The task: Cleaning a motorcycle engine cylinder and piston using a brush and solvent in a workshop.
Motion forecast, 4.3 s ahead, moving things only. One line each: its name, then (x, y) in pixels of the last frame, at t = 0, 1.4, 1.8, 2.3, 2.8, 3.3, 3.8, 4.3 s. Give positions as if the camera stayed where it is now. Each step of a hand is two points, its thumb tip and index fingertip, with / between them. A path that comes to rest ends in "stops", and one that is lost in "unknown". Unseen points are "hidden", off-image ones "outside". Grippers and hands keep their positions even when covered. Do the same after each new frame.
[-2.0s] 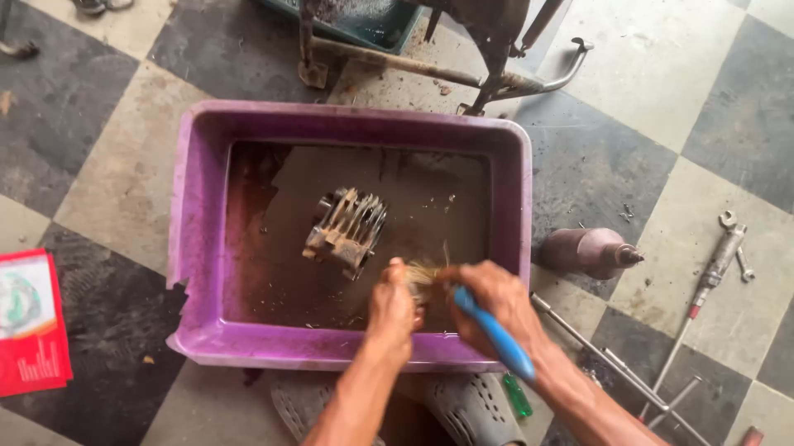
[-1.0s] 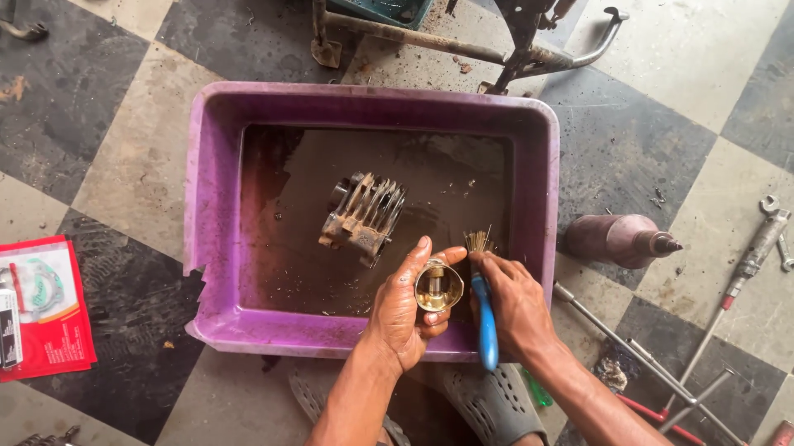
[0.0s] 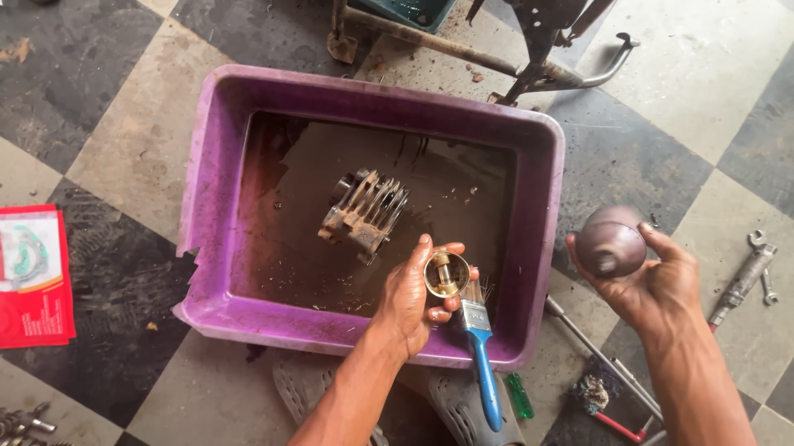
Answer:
small metal piston: (445, 274) (450, 266) (455, 265) (447, 267) (438, 264) (431, 274) (437, 273) (431, 284)
blue-handled paintbrush: (479, 339) (479, 339) (479, 339) (479, 339) (479, 338) (490, 331) (489, 299) (536, 328)
maroon squeeze bottle with nozzle: (612, 243) (621, 228) (628, 253) stops
left hand: (423, 235)/(459, 248) (431, 224)/(469, 240) (434, 221)/(475, 238) (426, 217)/(480, 237) (416, 224)/(456, 229) (401, 231)/(440, 244) (419, 248)/(451, 276) (404, 249)/(439, 277)
right hand: (640, 232)/(603, 240) (656, 210)/(624, 219) (660, 243)/(590, 271) (543, 306)/(549, 293) (486, 341)/(452, 317) (496, 340)/(460, 302) (480, 294)/(478, 271) (494, 301)/(496, 273)

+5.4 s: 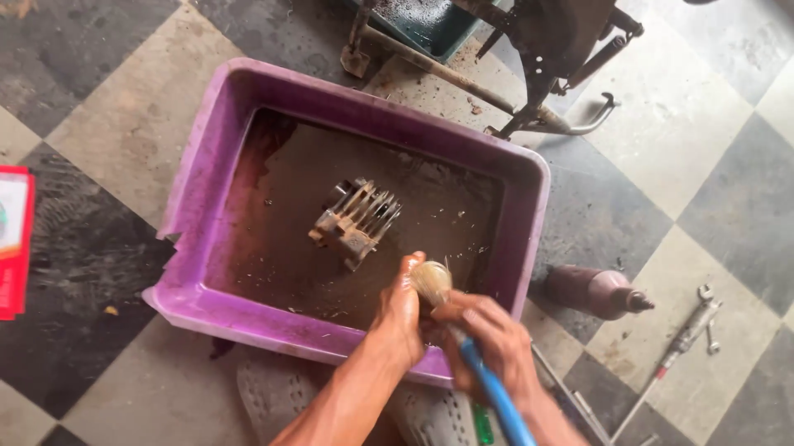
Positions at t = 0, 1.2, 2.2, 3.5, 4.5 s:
small metal piston: (429, 280) (411, 291) (409, 292) (425, 301) (422, 298)
blue-handled paintbrush: (471, 353) (458, 316) (469, 296) (488, 282) (478, 262)
left hand: (417, 256)/(425, 284) (407, 253)/(426, 265) (397, 256)/(417, 280) (423, 274)/(430, 290) (419, 273)/(424, 294)
right hand: (456, 334)/(449, 312) (455, 325)/(447, 278) (446, 290)/(455, 271) (431, 295)/(438, 295) (442, 283)/(446, 282)

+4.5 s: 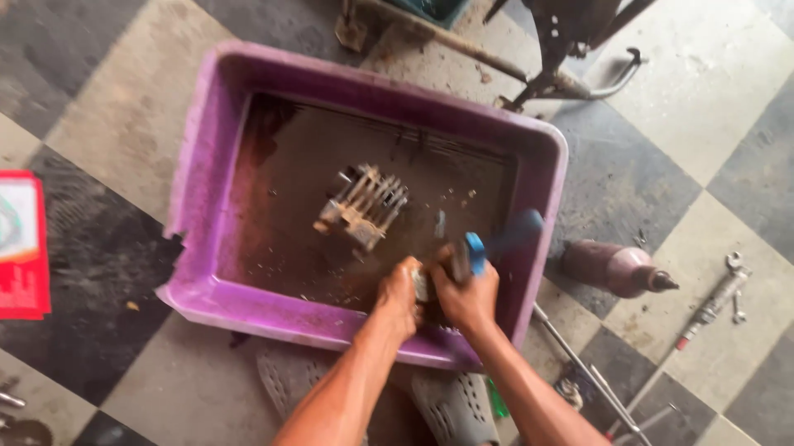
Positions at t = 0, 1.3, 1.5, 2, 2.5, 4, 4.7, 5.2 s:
blue-handled paintbrush: (478, 251) (532, 277) (508, 269) (472, 273) (468, 265) (488, 239) (497, 251) (498, 249)
right hand: (440, 273)/(445, 271) (447, 270)/(467, 245) (442, 270)/(454, 258) (418, 292)/(427, 277) (411, 286)/(419, 267) (432, 273)/(436, 271) (440, 281)/(441, 273) (439, 284)/(441, 276)

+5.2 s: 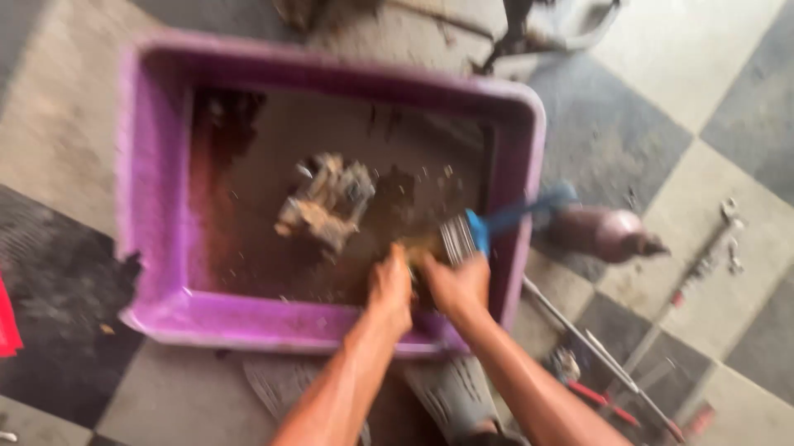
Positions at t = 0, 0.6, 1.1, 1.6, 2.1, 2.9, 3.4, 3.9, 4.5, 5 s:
small metal piston: hidden (397, 275) (380, 275) (386, 290) (394, 276) (371, 289) (384, 292) (394, 270) (409, 263) (398, 269)
blue-handled paintbrush: (480, 229) (464, 209) (499, 232) (447, 239) (453, 344) (473, 308) (450, 292) (487, 363) (478, 383) (514, 437)
left hand: (390, 248)/(408, 268) (385, 247)/(402, 266) (364, 245)/(391, 252) (383, 283)/(391, 253) (371, 252)/(391, 259) (343, 256)/(382, 266) (382, 261)/(390, 273) (370, 228)/(405, 250) (377, 217)/(416, 234) (382, 226)/(408, 235)
right hand: (418, 270)/(421, 261) (413, 233)/(420, 222) (442, 243)/(450, 226) (449, 225)/(444, 196) (415, 331)/(411, 309) (463, 301)/(443, 274) (436, 295)/(434, 257) (433, 329)/(428, 313) (426, 352)/(420, 340) (428, 373)/(433, 363)

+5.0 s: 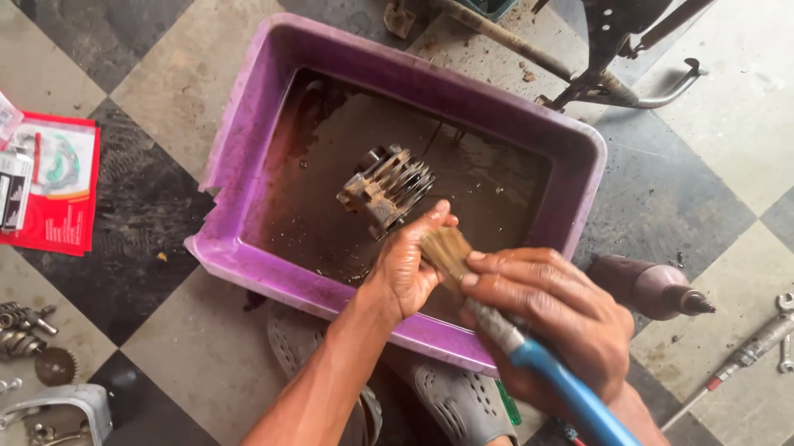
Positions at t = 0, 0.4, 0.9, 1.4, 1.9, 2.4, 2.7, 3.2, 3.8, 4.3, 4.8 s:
small metal piston: (437, 245) (432, 254) (410, 255) (412, 254) (413, 271) (425, 257) (414, 251) (426, 263) (415, 251) (417, 241) (424, 253)
blue-handled paintbrush: (531, 354) (565, 350) (531, 286) (485, 267) (510, 346) (489, 267) (537, 279) (489, 351) (523, 329) (534, 287) (545, 326)
left hand: (433, 201)/(452, 220) (426, 216)/(439, 224) (405, 223)/(416, 235) (398, 216)/(420, 233) (397, 238)/(409, 243) (420, 244)/(423, 233) (395, 228)/(417, 232) (406, 241)/(435, 253) (404, 229)/(430, 235) (389, 192)/(421, 216) (415, 221)/(420, 225)
right hand: (461, 293)/(471, 274) (492, 285)/(503, 269) (495, 286)/(488, 263) (470, 269)/(465, 243) (463, 295)/(470, 275) (491, 261)/(491, 227) (493, 271)/(502, 246) (479, 311)/(494, 292) (497, 298)/(506, 274) (496, 269)/(501, 245) (482, 290)/(491, 266)

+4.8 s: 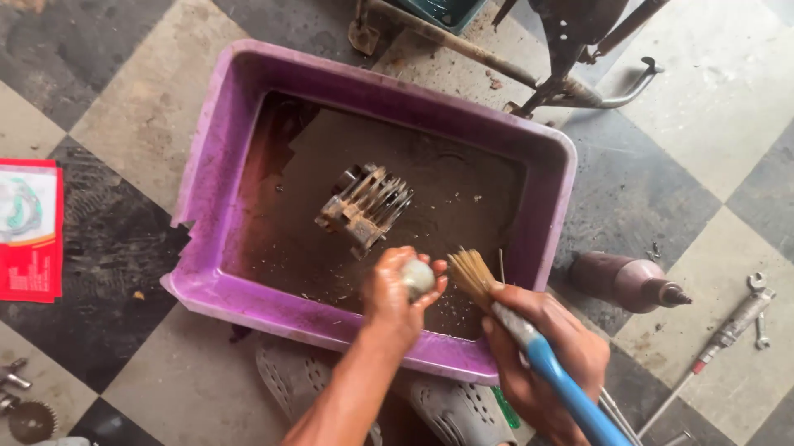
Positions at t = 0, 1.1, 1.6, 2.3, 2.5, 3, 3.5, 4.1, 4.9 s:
small metal piston: (417, 279) (426, 300) (441, 297) (435, 289) (430, 292) (428, 294) (426, 296) (423, 281) (414, 271)
blue-handled paintbrush: (540, 353) (514, 300) (505, 296) (492, 290) (475, 286) (499, 359) (549, 375) (565, 365) (498, 306)
left hand: (405, 248)/(411, 251) (414, 268)/(421, 275) (447, 270)/(445, 265) (417, 240)/(437, 257) (384, 237)/(432, 266) (371, 243)/(426, 272) (366, 247)/(421, 270) (405, 243)/(412, 255) (398, 230)/(411, 245)
right hand: (476, 319)/(482, 295) (494, 287)/(499, 263) (491, 286)/(492, 259) (486, 286)/(486, 255) (476, 272)/(485, 242) (463, 333)/(465, 308) (509, 336)/(528, 309) (521, 331)/(534, 306) (488, 309)/(480, 278)

